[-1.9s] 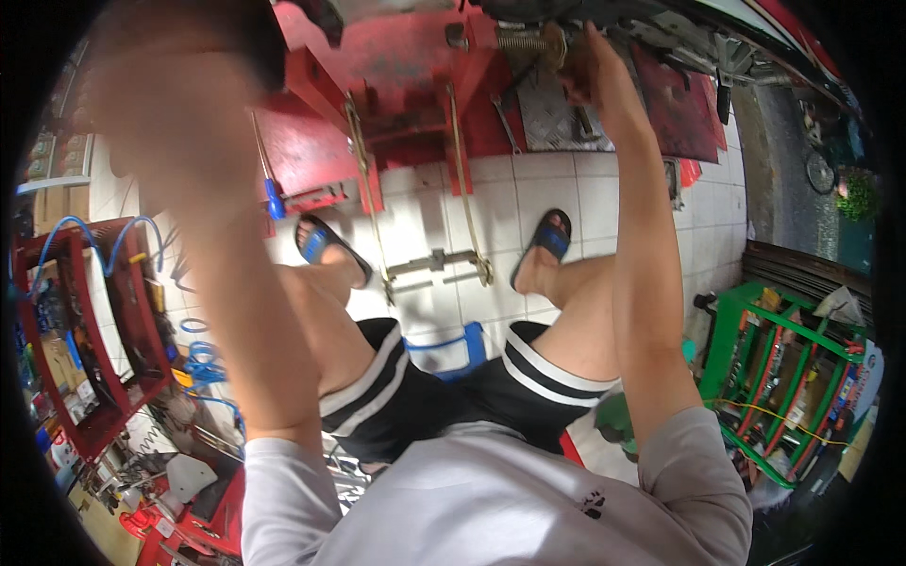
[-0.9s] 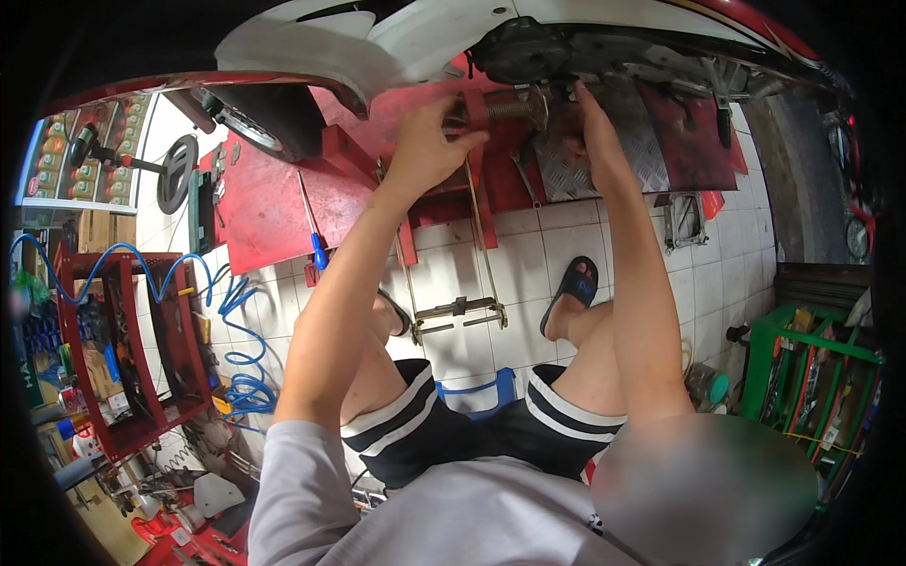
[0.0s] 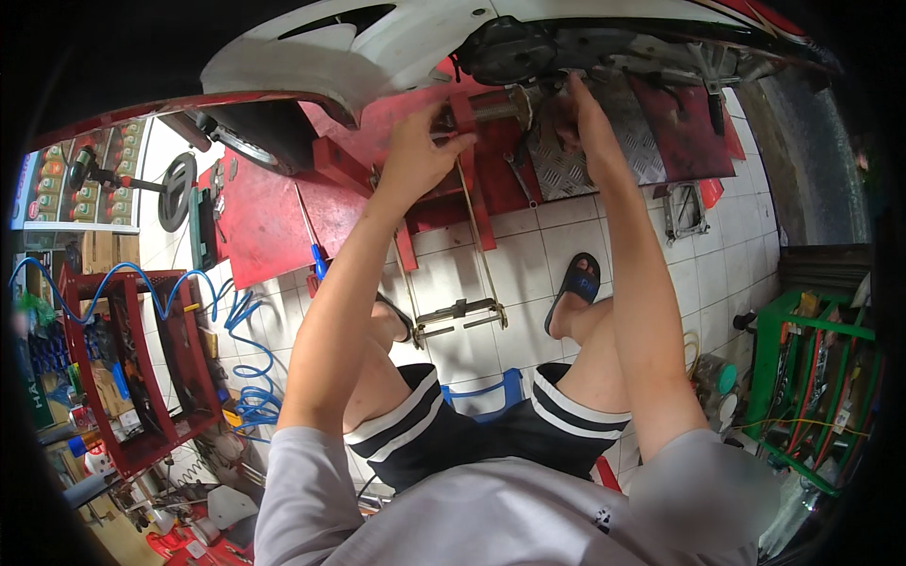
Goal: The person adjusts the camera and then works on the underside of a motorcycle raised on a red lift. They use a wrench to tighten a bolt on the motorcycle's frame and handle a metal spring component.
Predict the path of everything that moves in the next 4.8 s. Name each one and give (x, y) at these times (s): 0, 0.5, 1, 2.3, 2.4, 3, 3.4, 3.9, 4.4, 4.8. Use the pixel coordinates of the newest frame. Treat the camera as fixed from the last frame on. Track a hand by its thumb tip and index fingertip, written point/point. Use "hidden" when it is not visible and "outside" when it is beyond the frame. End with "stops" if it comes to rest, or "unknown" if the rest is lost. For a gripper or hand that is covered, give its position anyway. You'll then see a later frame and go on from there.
left hand: (467, 136)/(452, 107) (468, 138)/(452, 109) (469, 138)/(453, 109) (452, 121)/(449, 115) (452, 120)/(447, 107) (446, 118)/(441, 100) stops
right hand: (566, 78)/(546, 120) (551, 83)/(532, 125) (550, 79)/(536, 137) (555, 79)/(533, 89) (553, 76)/(526, 87) (539, 84)/(516, 113) (546, 83)/(528, 122) (530, 98)/(519, 92) (533, 96)/(530, 83) (527, 104)/(518, 82)

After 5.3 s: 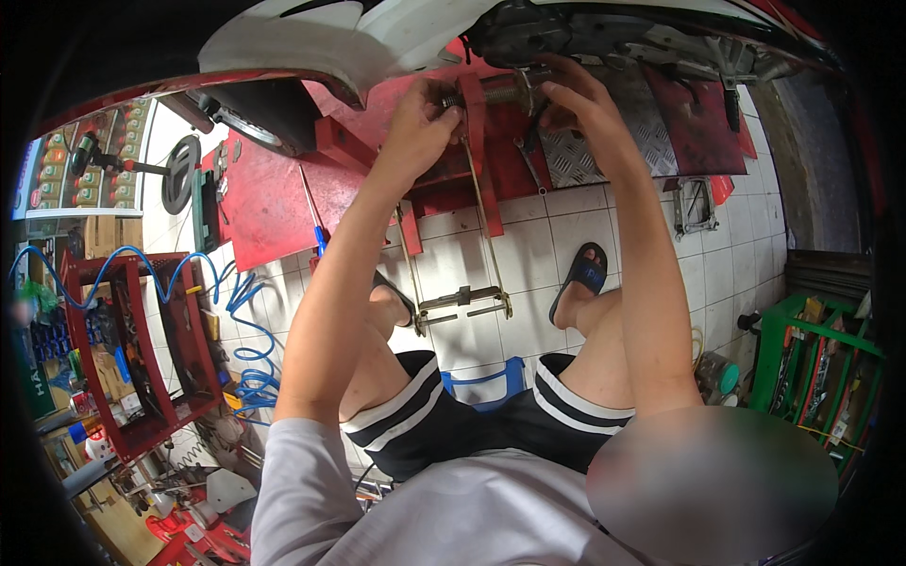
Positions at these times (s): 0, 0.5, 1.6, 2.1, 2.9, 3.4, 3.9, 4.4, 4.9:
large threaded screw with round plate: (500, 93) (497, 93) (491, 92) (491, 95) (488, 94) (487, 94) (483, 93) stops
left hand: (459, 101)/(455, 91) (450, 98)/(443, 83) (448, 90)/(443, 71) (445, 94)/(437, 78) (445, 106)/(437, 81) (445, 97)/(436, 79) (448, 93)/(433, 77) stops
right hand: (546, 88)/(536, 62) (568, 82)/(553, 58) (572, 85)/(555, 58) (567, 86)/(552, 60) (532, 115)/(518, 67) (532, 111)/(526, 57) (539, 109)/(535, 58) (542, 110)/(538, 62) (544, 110)/(539, 64)

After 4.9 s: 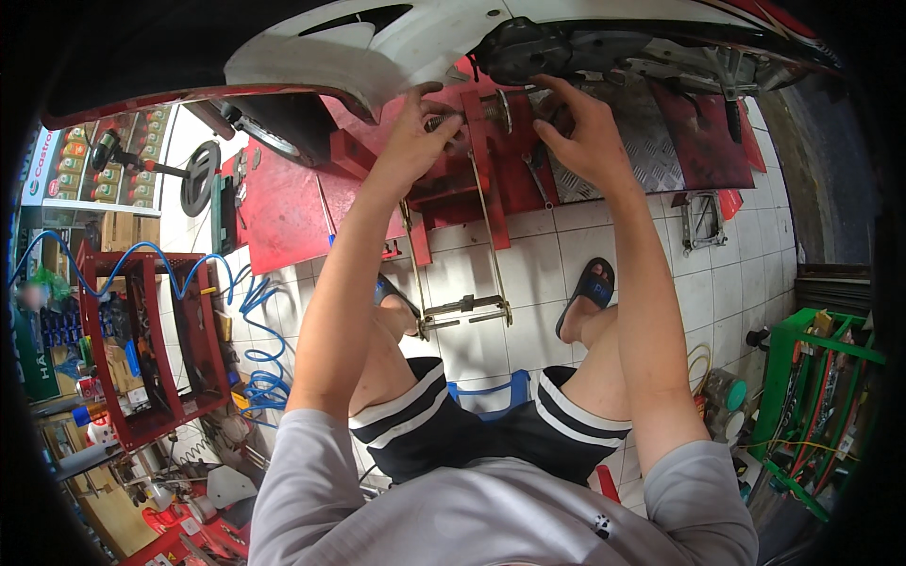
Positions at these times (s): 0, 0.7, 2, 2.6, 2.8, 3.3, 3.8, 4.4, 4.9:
red steel straightening jig with brass arms: (446, 192) (446, 192) (446, 192) (446, 192) (446, 192) (440, 190) (444, 181) (437, 167) (366, 202)
large threaded screw with round plate: (483, 113) (477, 115) (459, 118) (451, 120) (452, 120) (450, 120) (449, 118) (479, 111) (479, 111)
large threaded screw with round plate: hidden hidden hidden (611, 170) (611, 170) (611, 170) (611, 170) (611, 170) (606, 208)
left hand: (451, 104)/(443, 91) (451, 113)/(437, 95) (434, 110)/(426, 101) (427, 102)/(424, 104) (430, 99)/(428, 103) (424, 114)/(421, 105) (425, 118)/(427, 100) (408, 154)/(390, 120) (426, 221)/(422, 192)
right hand: (543, 125)/(539, 81) (546, 124)/(543, 85) (544, 121)/(538, 91) (503, 131)/(501, 83) (512, 105)/(509, 82) (491, 116)/(500, 87) (498, 135)/(498, 116) (624, 200)/(620, 178) (609, 205)/(612, 207)

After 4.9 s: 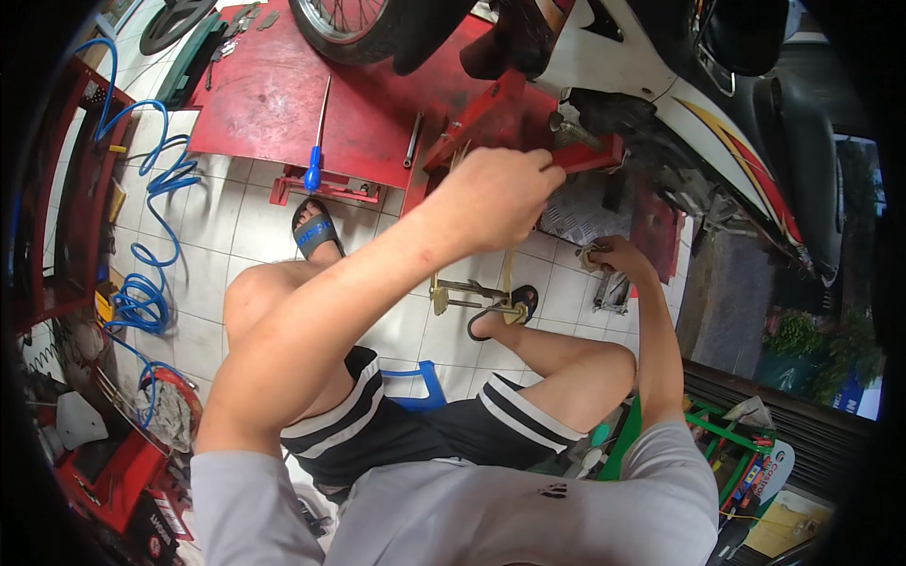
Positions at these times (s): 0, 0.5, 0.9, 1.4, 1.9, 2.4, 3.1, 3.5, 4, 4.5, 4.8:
red steel straightening jig with brass arms: (488, 149) (505, 199) (482, 158) (486, 160) (490, 164) (503, 171) (511, 155) (513, 172) (498, 171) (475, 156) (475, 156)
large threaded screw with round plate: (592, 258) (506, 140) (454, 60) (469, 76) (465, 71) (446, 73) (396, 56) (452, 70) (445, 69) (383, 38) (377, 35)
left hand: (541, 207)/(554, 181) (486, 165)/(497, 109) (454, 42)/(433, 44) (470, 41)/(460, 48) (457, 36)/(458, 51) (429, 35)/(445, 56) (399, 19)/(409, 32) (429, 43)/(448, 35) (431, 19)/(454, 19) (400, 31)/(394, 37) (404, 46)/(411, 33)
right hand: (596, 257)/(594, 259) (525, 135)/(499, 132) (571, 103)/(567, 88) (526, 108)/(526, 86) (523, 109)/(523, 86) (515, 111)/(518, 85) (494, 109)/(512, 72) (505, 111)/(518, 72) (475, 93)/(482, 72) (418, 84)/(427, 71) (420, 79)/(425, 67)

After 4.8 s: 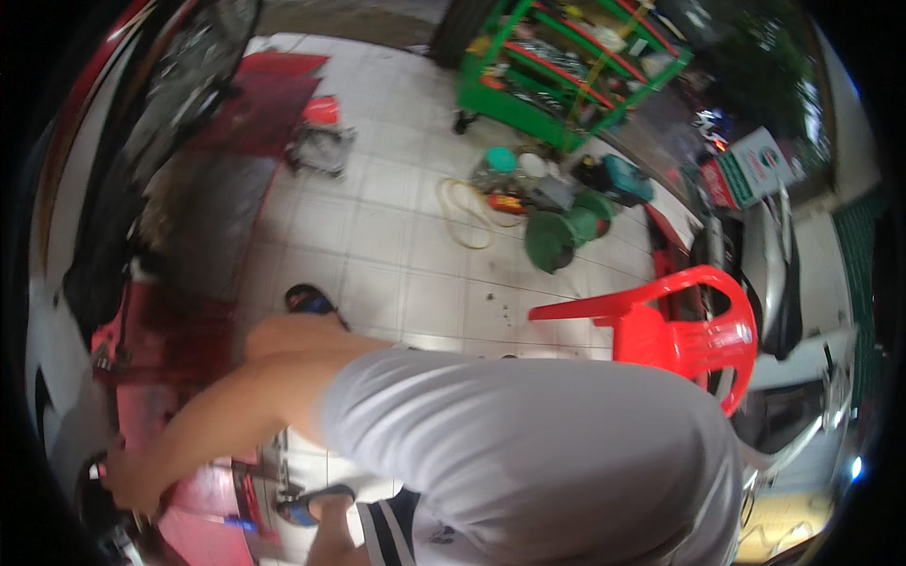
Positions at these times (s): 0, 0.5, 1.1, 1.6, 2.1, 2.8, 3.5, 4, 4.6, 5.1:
red steel straightening jig with brass arms: (184, 403) (177, 446) (177, 451) (174, 451) (176, 436) (171, 427) (176, 440) (176, 437) stops
large threaded screw with round plate: (139, 516) (134, 483) (133, 489) (135, 482) (137, 496) (139, 501) (136, 490) stops
left hand: (138, 512)/(126, 499) (111, 505)/(125, 490) (120, 536)/(116, 515) (128, 507)/(142, 494) (144, 534)/(120, 505) (134, 535)/(121, 511) (126, 526)/(127, 504) (135, 515)/(146, 502) (125, 530)/(129, 503) (124, 539)/(116, 508)
right hand: (150, 503)/(140, 491) (135, 478)/(122, 474) (144, 480)/(121, 475) (133, 452)/(99, 445) (136, 445)/(117, 438) (141, 462)/(125, 453) (141, 464)/(116, 445) (140, 460)/(114, 442) (140, 459)/(118, 441) (147, 456)/(116, 440)

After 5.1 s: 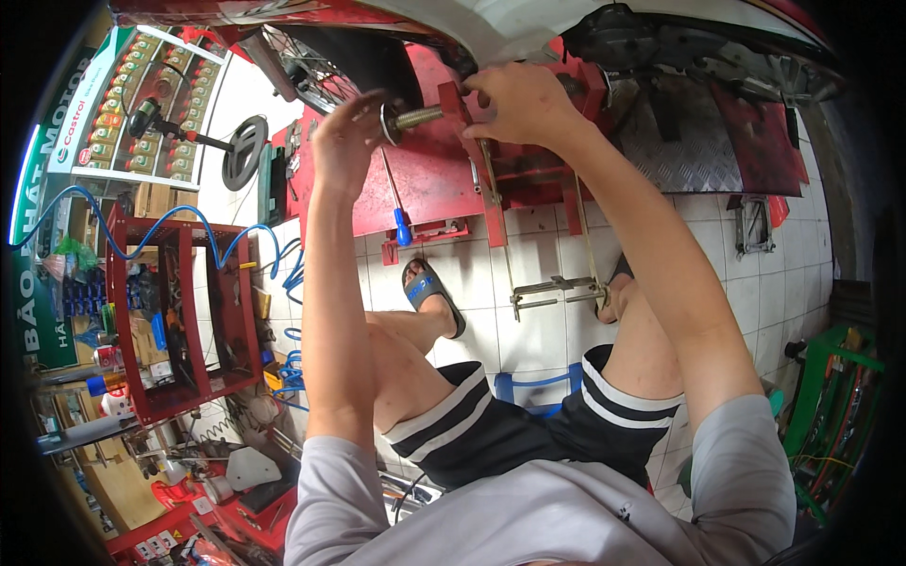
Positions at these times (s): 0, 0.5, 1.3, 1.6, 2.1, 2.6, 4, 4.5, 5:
left hand: (341, 103)/(376, 91) (348, 97)/(368, 87) (353, 99)/(376, 93) (355, 102)/(377, 92) (360, 102)/(373, 93) (338, 100)/(360, 89) (350, 105)/(372, 93) (343, 98)/(370, 88) (341, 99)/(369, 85)

